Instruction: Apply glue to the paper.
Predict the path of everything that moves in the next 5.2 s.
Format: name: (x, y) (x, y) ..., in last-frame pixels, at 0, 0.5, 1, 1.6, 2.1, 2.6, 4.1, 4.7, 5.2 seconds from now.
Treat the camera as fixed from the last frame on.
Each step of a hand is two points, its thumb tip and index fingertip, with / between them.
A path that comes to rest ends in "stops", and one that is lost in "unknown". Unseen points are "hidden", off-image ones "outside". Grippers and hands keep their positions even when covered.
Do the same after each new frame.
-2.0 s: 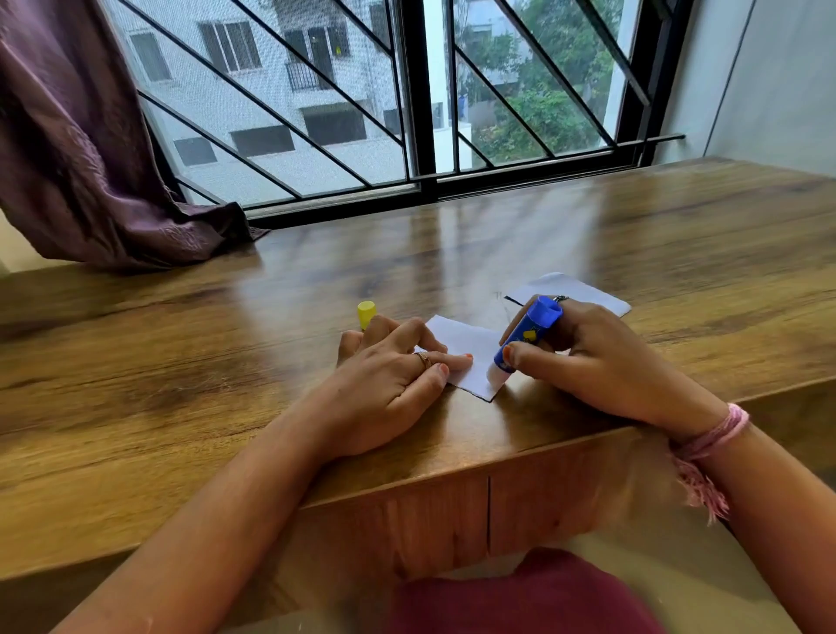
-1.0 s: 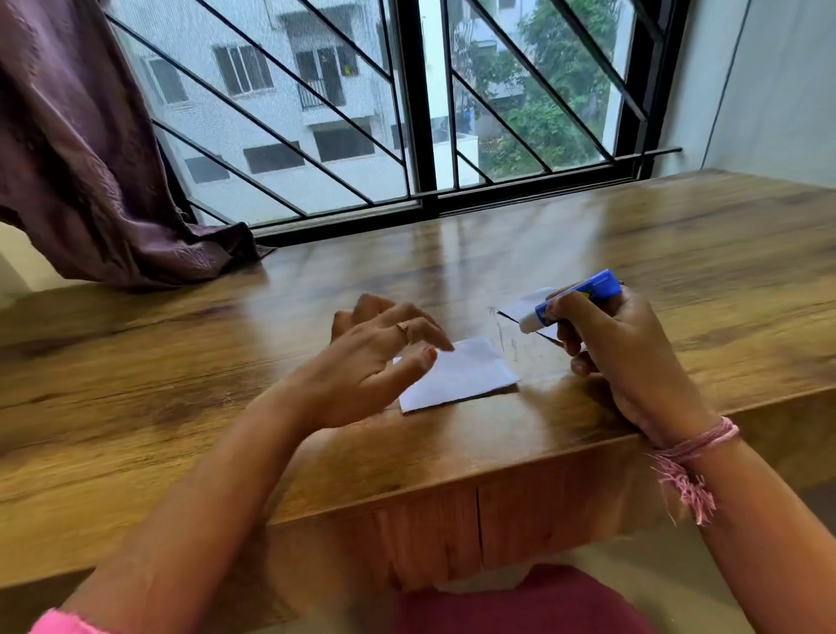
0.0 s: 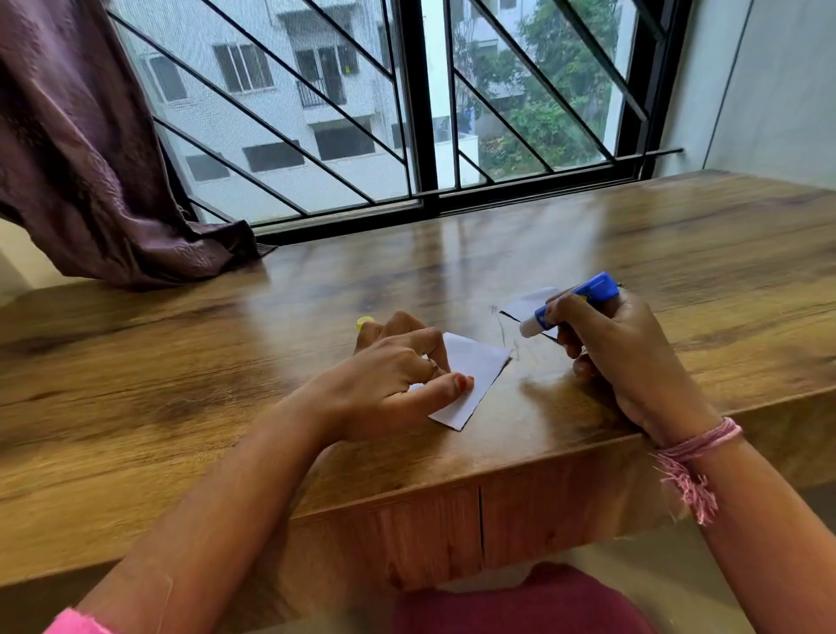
blue glue stick: (570, 303) (563, 308) (540, 316) (523, 313) (520, 319) (521, 319) (508, 355) (508, 359) (506, 366)
left hand: (467, 370)/(459, 394) (460, 347)/(477, 359) (425, 381)/(461, 378) (424, 372)/(463, 377) (431, 373)/(463, 376) (429, 367)/(464, 377) stops
right hand: (550, 302)/(534, 310) (545, 308)/(529, 313) (524, 315)/(517, 325) (508, 312)/(511, 322) (507, 319)/(509, 330) (506, 319)/(508, 329) (488, 358)/(503, 369) (494, 364)/(492, 366) (495, 369)/(486, 370)

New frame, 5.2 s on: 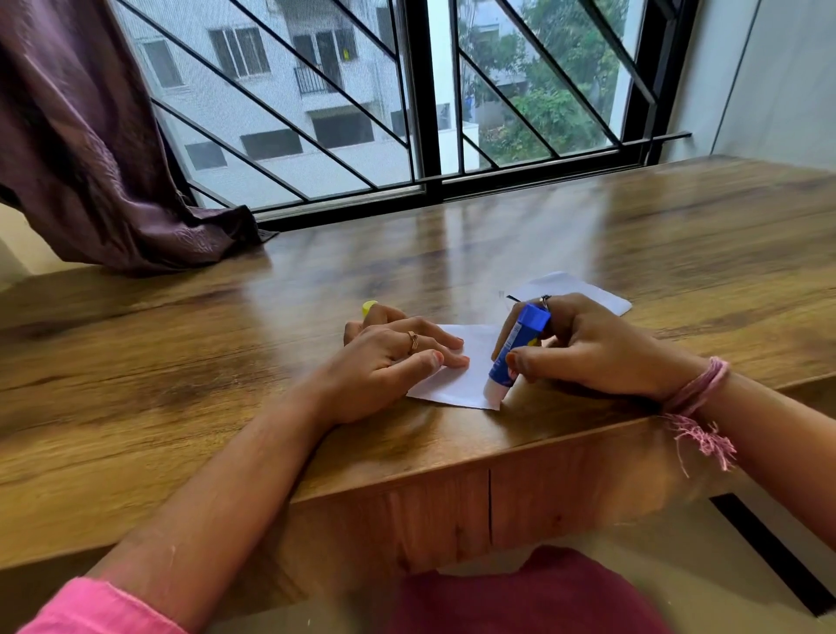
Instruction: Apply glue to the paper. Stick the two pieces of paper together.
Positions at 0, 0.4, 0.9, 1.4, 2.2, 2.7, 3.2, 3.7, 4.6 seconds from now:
blue glue stick: (517, 349) (522, 321) (521, 329) (540, 291) (522, 305) (523, 305) (493, 290) (415, 236) (402, 281)
left hand: (438, 347)/(471, 358) (439, 349)/(471, 358) (440, 348)/(472, 359) (438, 348)/(472, 359) (422, 330)/(462, 348) (397, 309)/(436, 318) (337, 281)/(360, 290) (343, 284)/(368, 295) (353, 290)/(376, 301)
right hand: (506, 352)/(497, 353) (504, 328)/(508, 332) (507, 336)/(506, 341) (531, 292)/(519, 304) (517, 303)/(516, 293) (518, 303)/(513, 295) (502, 309)/(484, 281) (418, 252)/(412, 238) (410, 298)/(398, 275)

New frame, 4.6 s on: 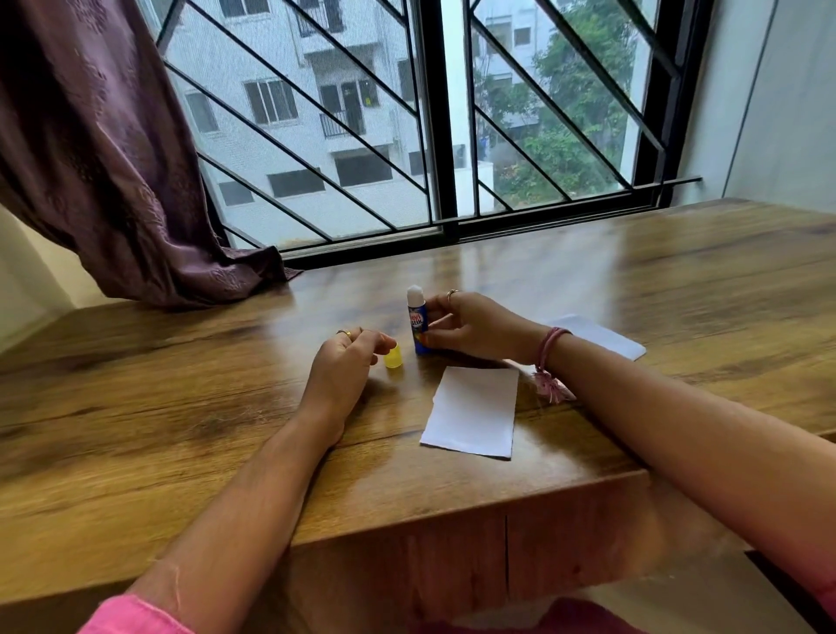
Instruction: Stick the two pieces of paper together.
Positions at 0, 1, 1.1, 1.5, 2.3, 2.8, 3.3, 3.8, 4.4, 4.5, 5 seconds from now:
white paper piece: (472, 410) (486, 397) (503, 399) (537, 396) stops
white paper piece: (588, 340) (588, 340) (588, 340) (588, 340) (577, 345) (581, 331) (562, 315) (518, 340) (507, 353) stops
left hand: (374, 330)/(395, 341) (377, 329)/(399, 341) (379, 328)/(401, 341) (382, 330)/(404, 343) (406, 340)/(412, 342) (467, 383)/(467, 373) (462, 383)/(471, 380) (457, 387)/(472, 382) stops
right hand: (427, 338)/(416, 315) (516, 395)/(475, 396) (523, 398)/(485, 392) (573, 405)/(516, 382) (549, 341)/(576, 310) (570, 326)/(575, 303) (585, 314)/(557, 292) (554, 343)/(523, 326) (547, 356)/(514, 336) stops

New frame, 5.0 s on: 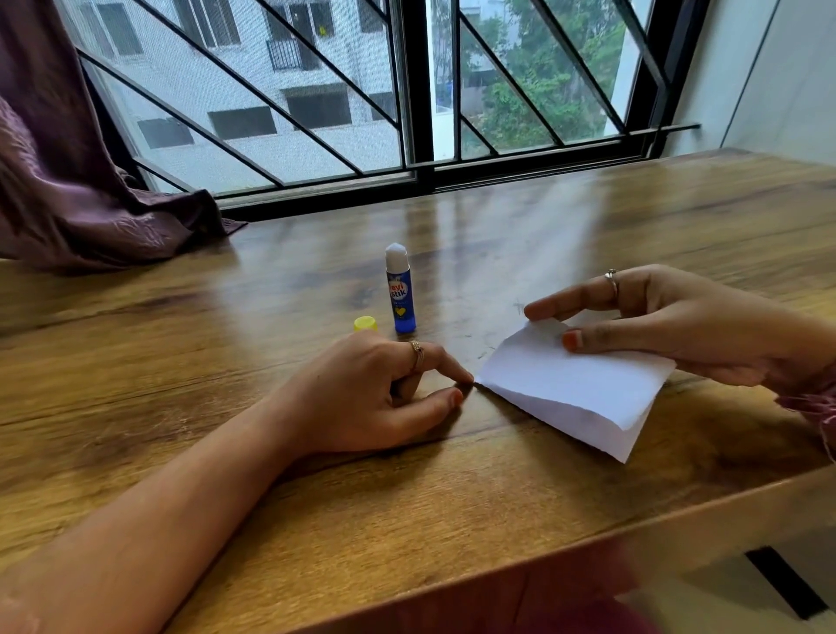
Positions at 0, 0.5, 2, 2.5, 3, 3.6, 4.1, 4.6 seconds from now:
white paper piece: (576, 370) (576, 373) (573, 376) (577, 387) (577, 389) stops
right hand: (577, 341)/(531, 314) (574, 347)/(528, 318) (568, 352)/(521, 323) (578, 351)/(530, 310) (602, 361)/(550, 316) (588, 362)/(552, 328) (583, 364)/(564, 326) (584, 387)/(569, 346)

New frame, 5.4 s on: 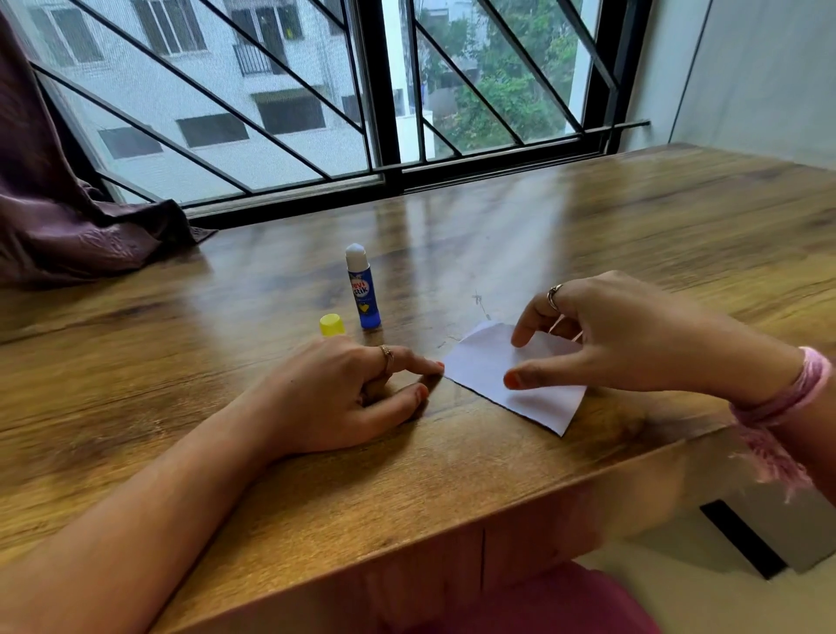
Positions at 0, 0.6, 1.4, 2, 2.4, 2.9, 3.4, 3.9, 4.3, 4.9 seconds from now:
white paper piece: (517, 375) (517, 376) (522, 376) (523, 373) (519, 373) (533, 373) (533, 373) (533, 374) (532, 373) (548, 377)
left hand: (425, 382)/(450, 363) (422, 383)/(446, 363) (426, 386)/(448, 364) (427, 385)/(449, 362) (436, 387)/(443, 349) (548, 471)/(549, 395) (551, 470)/(543, 392) (556, 477)/(543, 392) (555, 481)/(541, 393) (562, 500)/(560, 395)
right hand: (508, 385)/(506, 347) (520, 421)/(502, 349) (540, 427)/(507, 346) (547, 384)/(519, 349) (544, 382)/(519, 347) (538, 369)/(521, 342) (538, 367)/(520, 339) (540, 367)/(520, 342) (546, 369)/(523, 347) (610, 337)/(590, 316)

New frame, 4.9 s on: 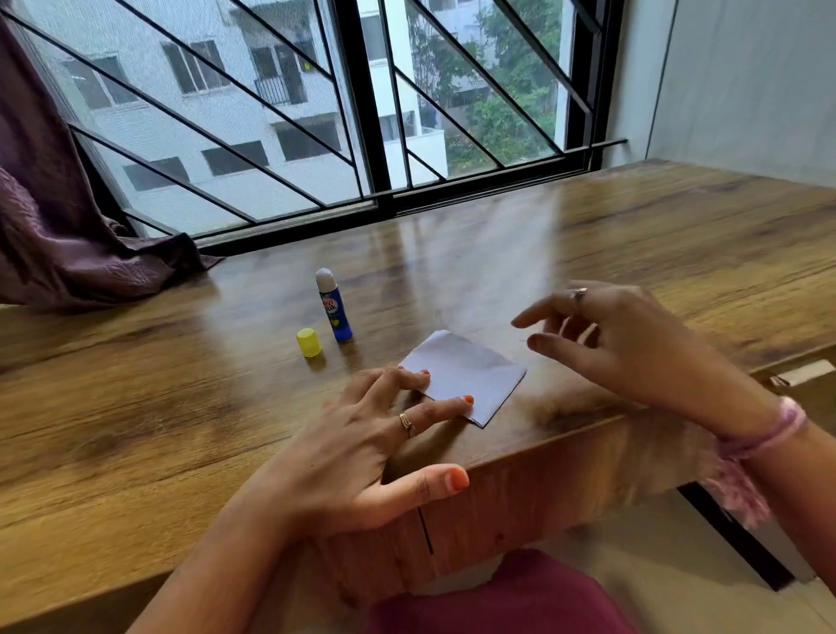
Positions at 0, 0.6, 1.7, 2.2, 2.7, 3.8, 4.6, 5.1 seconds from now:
white paper piece: (461, 375) (461, 372) (460, 373) (443, 384) (449, 385) (446, 383) (444, 383) (440, 374)
left hand: (460, 473)/(478, 391) (464, 485)/(484, 396) (464, 494)/(483, 411) (440, 412)/(418, 371) (445, 389)/(448, 349) (487, 482)/(479, 426) (481, 482)/(476, 424) (447, 428)/(446, 418)
right hand: (528, 343)/(510, 325) (519, 420)/(466, 407) (542, 380)/(494, 366) (527, 401)/(469, 394) (513, 401)/(468, 400) (504, 406)/(455, 405) (522, 341)/(483, 346) (524, 354)/(485, 352)

